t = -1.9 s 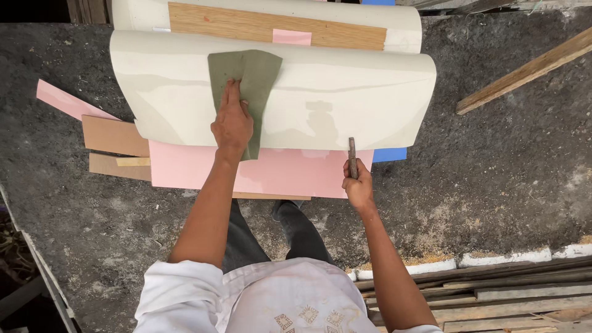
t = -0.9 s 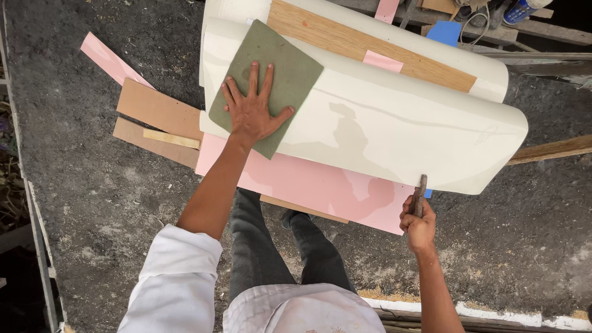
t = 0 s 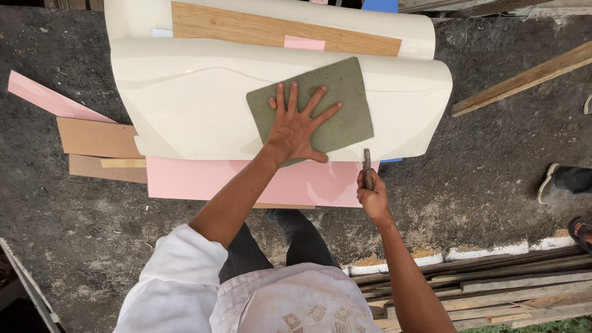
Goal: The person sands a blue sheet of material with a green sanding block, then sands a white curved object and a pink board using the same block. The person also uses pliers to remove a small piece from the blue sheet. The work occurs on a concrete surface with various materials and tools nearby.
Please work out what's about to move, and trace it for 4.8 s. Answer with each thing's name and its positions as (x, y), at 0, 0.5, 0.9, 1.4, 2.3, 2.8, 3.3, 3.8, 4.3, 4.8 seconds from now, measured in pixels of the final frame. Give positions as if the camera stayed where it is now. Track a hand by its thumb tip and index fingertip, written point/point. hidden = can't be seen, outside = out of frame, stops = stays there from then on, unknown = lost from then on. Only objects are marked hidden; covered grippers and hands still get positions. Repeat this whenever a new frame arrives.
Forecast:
green sanding sheet: (314, 109) (242, 133) (214, 194) (214, 163) (212, 188) (315, 154) (371, 180) (450, 196) (417, 187) (342, 153)
rusty pliers: (367, 169) (371, 162) (375, 159) (376, 170) (410, 240) (469, 184) (513, 199) (556, 239) (521, 201) (418, 179)
curved glossy white sheet: (282, 104) (298, 105) (298, 104) (290, 114) (318, 148) (392, 105) (453, 137) (527, 180) (492, 161) (390, 130)
left hand: (324, 159)/(338, 102) (244, 159)/(227, 140) (196, 206)/(203, 188) (189, 160)/(210, 144) (188, 181)/(211, 161) (301, 142)/(309, 132) (361, 172)/(365, 163) (441, 188)/(438, 182) (410, 183)/(409, 179) (339, 149)/(339, 146)
right hand: (358, 192)/(357, 180) (364, 186)/(363, 173) (369, 189)/(367, 172) (368, 196)/(368, 180) (387, 256)/(394, 244) (446, 199)/(453, 187) (493, 216)/(499, 202) (537, 251)/(541, 241) (511, 216)/(512, 207) (410, 189)/(413, 182)

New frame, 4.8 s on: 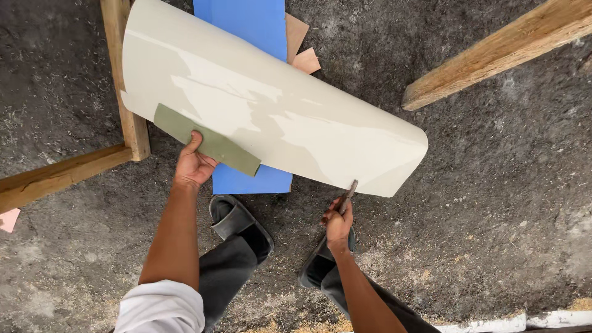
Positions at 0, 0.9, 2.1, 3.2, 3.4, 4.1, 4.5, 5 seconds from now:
green sanding sheet: (207, 140) (201, 266) outside hidden outside outside outside outside
rusty pliers: (346, 199) (344, 270) outside outside outside outside outside outside
curved glossy white sheet: (270, 106) (54, 11) stops
left hand: (194, 132)/(207, 127) (187, 260)/(196, 249) outside unknown
right hand: (329, 213)/(336, 202) (346, 281)/(336, 257) outside outside outside outside outside outside

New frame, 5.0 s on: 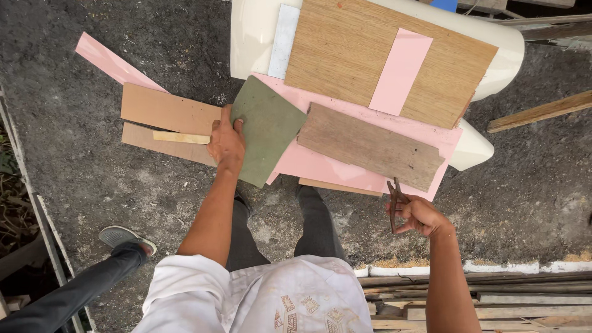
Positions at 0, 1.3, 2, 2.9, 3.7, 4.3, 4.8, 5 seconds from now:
green sanding sheet: (264, 128) (202, 138) (273, 138) (328, 156) (357, 133) (391, 150) (378, 149) (469, 173)
rusty pliers: (395, 202) (336, 146) (333, 151) hidden (336, 156) stops
weathered gray-brown wooden plank: (369, 146) (339, 157) (331, 161) (331, 161) (322, 165) stops
left hand: (240, 121)/(229, 103) (205, 140)/(183, 124) (258, 132)/(247, 114) (316, 154)/(316, 146) (288, 169)/(278, 132) (285, 169)/(274, 133) (288, 169)/(277, 131) (287, 167)/(276, 128)
right hand: (404, 215)/(391, 195) (323, 160)/(344, 140) (333, 158)/(340, 138) (317, 148)/(338, 123) (347, 123)/(327, 110) (378, 139)/(369, 122) (374, 143)/(355, 123) (459, 156)/(456, 135)

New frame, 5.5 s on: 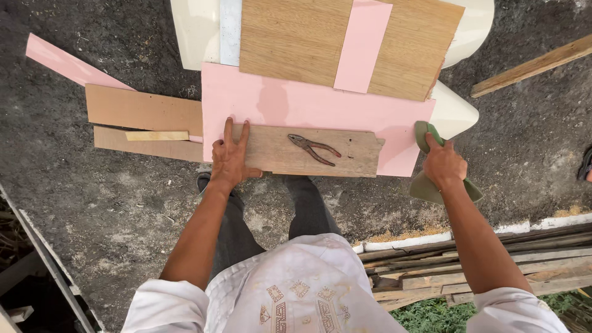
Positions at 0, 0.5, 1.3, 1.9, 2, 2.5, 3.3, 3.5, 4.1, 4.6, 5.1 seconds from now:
green sanding sheet: (437, 165) (332, 121) (254, 110) (378, 128) (382, 130) (404, 141) (457, 158) (431, 164) (395, 190) (264, 198) (222, 189)
weathered gray-brown wooden plank: (303, 151) (306, 159) (308, 156) (307, 157) (308, 153) (309, 152) (302, 138) (302, 135) (307, 112) (303, 121) (303, 121)
left hand: (259, 182)/(248, 128) (246, 177)/(255, 134) (249, 184)/(252, 138) (250, 183)/(253, 135) (251, 184)/(252, 135) (247, 179)/(251, 129) (237, 164)/(242, 106) (236, 161)/(239, 102) (238, 143)/(237, 77) (180, 168)/(161, 152) (174, 186)/(168, 177)
right hand: (435, 155)/(431, 135) (306, 123)/(307, 123) (236, 110)/(218, 117) (356, 121)/(340, 116) (358, 123)/(341, 115) (396, 126)/(386, 116) (451, 148)/(441, 136) (434, 153)/(432, 137) (394, 183)/(389, 168) (271, 191)/(275, 170) (222, 186)/(217, 168)

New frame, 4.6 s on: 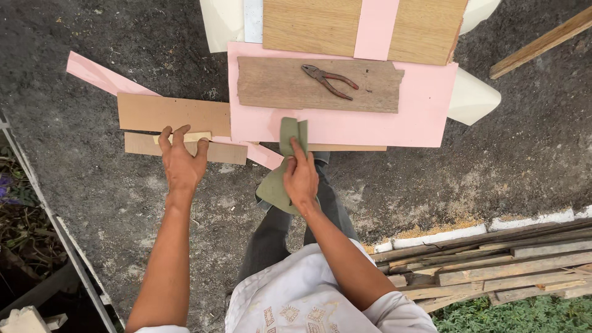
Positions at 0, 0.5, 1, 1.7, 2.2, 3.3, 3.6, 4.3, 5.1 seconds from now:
green sanding sheet: (288, 166) (246, 162) (402, 156) (461, 113) (446, 61) (394, 5) outside (393, 46) (457, 55)
left hand: (206, 139)/(188, 125) (201, 157)/(195, 150) (291, 137)/(273, 114) (322, 112)/(279, 81) (323, 87)/(292, 70) (331, 42)/(312, 15) (254, 55)/(234, 34) (353, 62)/(339, 21) (370, 69)/(372, 14)
right hand: (294, 159)/(296, 139) (246, 159)/(240, 141) (408, 150)/(409, 132) (464, 101)/(474, 89) (446, 60)/(444, 38) (392, 3)/outside outside (394, 48)/(396, 35) (460, 49)/(463, 46)

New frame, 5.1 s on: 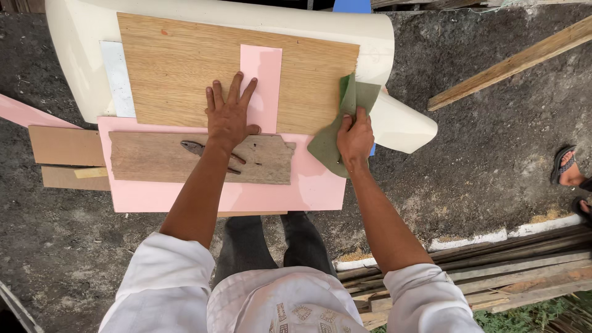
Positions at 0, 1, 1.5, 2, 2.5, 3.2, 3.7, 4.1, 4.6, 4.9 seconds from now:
green sanding sheet: (345, 122) (343, 114) (371, 88) (388, 87) (310, 39) outside (366, 48) (346, 84) (201, 131) (131, 93)
left hand: (259, 132)/(254, 79) (257, 135)/(253, 81) (260, 134)/(255, 82) (259, 136)/(254, 84) (255, 135)/(250, 84) (255, 133)/(250, 85) (254, 128)/(249, 78) (256, 118)/(244, 73) (189, 131)/(163, 121) (160, 104)/(76, 74)
right hand: (347, 117)/(352, 113) (341, 114)/(338, 98) (377, 80)/(378, 65) (392, 75)/(395, 65) (292, 27)/(289, 18) outside (360, 35)/(369, 31) (340, 76)/(351, 66) (219, 135)/(206, 104) (198, 107)/(196, 54)

